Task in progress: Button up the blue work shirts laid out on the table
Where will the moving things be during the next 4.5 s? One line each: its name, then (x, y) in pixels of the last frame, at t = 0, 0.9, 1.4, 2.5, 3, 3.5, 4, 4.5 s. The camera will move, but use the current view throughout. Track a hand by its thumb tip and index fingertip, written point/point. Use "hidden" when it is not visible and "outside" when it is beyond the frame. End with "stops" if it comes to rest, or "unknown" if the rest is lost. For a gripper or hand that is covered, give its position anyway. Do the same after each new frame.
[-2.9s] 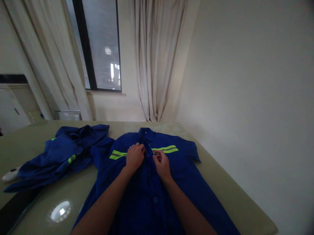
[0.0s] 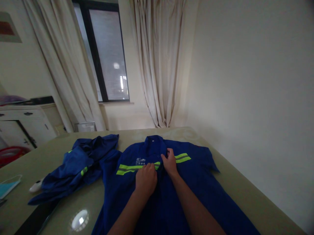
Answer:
blue work shirt with reflective stripes: (162, 188) (161, 183) (160, 182) (160, 184) stops
left hand: (152, 169)/(154, 170) (151, 151)/(153, 152) (154, 155)/(157, 153) (154, 153)/(156, 157) (156, 155)/(156, 157) (157, 159)/(157, 160) (157, 155)/(158, 156) (159, 157)/(158, 155)
right hand: (163, 154)/(165, 150) (164, 152)/(165, 149) (159, 154)/(160, 153) (159, 154)/(157, 154) (159, 156)/(157, 154) (164, 157)/(158, 157) (165, 156)/(158, 153) (164, 153)/(159, 151)

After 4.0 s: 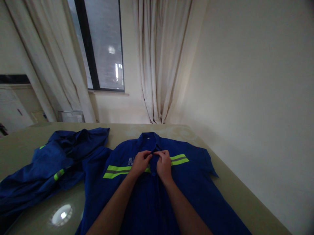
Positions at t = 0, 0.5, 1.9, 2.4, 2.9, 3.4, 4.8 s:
right hand: (161, 156)/(154, 152) (161, 153)/(155, 150) (157, 153)/(155, 151) (158, 154)/(159, 150) (159, 151)/(158, 151) (158, 152)/(157, 151) (155, 155)/(153, 154)

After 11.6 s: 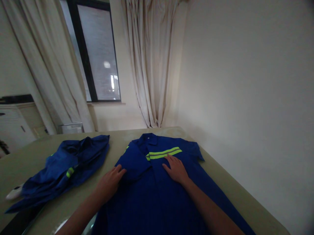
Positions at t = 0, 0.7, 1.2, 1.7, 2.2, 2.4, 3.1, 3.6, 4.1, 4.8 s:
blue work shirt with reflective stripes: (156, 183) (156, 184) (156, 185) (157, 183) (158, 178) (158, 182) (156, 180) (155, 180) (155, 177) (155, 177)
left hand: (115, 183)/(126, 172) (106, 181)/(113, 172) (119, 171)/(123, 165) (143, 164)/(136, 154) unknown
right hand: (163, 164)/(164, 158) (176, 155)/(178, 151) (193, 143)/(195, 146) (187, 148)/(189, 146) (181, 160)/(172, 151) (185, 166)/(175, 159) (169, 140)/(170, 136) (170, 139)/(171, 137) (168, 142)/(169, 140) (169, 141)/(169, 140)

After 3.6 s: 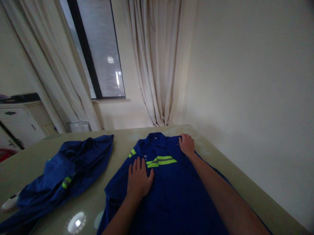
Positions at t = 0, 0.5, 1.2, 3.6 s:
blue work shirt with reflective stripes: (164, 186) (164, 184) (164, 184) (165, 195)
left hand: (152, 169)/(143, 159) (139, 150)/(142, 147) (141, 156)/(141, 150) (111, 195)/(114, 191)
right hand: (180, 139)/(181, 136) (179, 143)/(179, 140) (179, 142)/(179, 140) (208, 175)/(214, 169)

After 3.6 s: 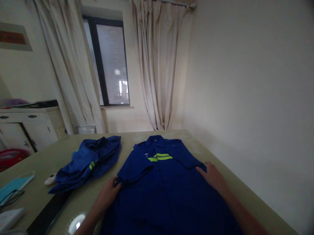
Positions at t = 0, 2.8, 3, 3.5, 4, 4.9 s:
blue work shirt with reflective stripes: (163, 181) (158, 170) (155, 149) (154, 159) (187, 163) (197, 150)
blue work shirt with reflective stripes: (88, 162) (88, 162) (88, 162) (88, 162) (88, 162) (129, 165)
left hand: (122, 179)/(123, 178) (110, 157)/(115, 158) (120, 140)/(112, 133) (125, 177)/(120, 169) (139, 185)/(142, 179) (147, 180)/(150, 170)
right hand: (197, 167)/(203, 163) (209, 143)/(206, 140) (192, 131)/(193, 126) (174, 172)/(169, 170) (171, 190)/(170, 171) (187, 160)/(186, 155)

